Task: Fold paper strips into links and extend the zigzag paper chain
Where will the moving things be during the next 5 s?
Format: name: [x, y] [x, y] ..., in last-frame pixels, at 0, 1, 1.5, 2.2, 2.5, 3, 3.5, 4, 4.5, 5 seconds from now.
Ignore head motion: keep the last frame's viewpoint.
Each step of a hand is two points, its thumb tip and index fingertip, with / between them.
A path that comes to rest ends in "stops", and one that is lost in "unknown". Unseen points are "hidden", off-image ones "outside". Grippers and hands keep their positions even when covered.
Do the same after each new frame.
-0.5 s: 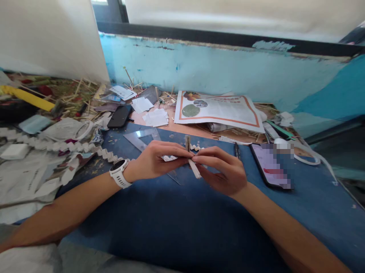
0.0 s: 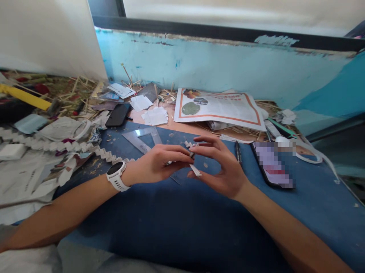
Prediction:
folded newspaper strip: [192, 161] [192, 163] [194, 160] [194, 159] [193, 157] [195, 156] [192, 151] stops
left hand: [188, 165]/[196, 168] [187, 169]/[196, 170] [193, 166]/[194, 169] [196, 165]/[189, 172] [195, 164]/[191, 166] [197, 165]/[191, 164] [194, 159]/[181, 153] [193, 156]/[190, 158] [189, 156]/[186, 159] [184, 153]/[182, 158]
right hand: [186, 172]/[186, 152] [191, 159]/[195, 145] [193, 156]/[195, 148] [192, 161]/[191, 157] [192, 156]/[194, 154] [194, 151]/[203, 151] [196, 150]/[206, 153] [197, 152]/[206, 154] [191, 153]/[189, 155] [194, 153]/[192, 153]

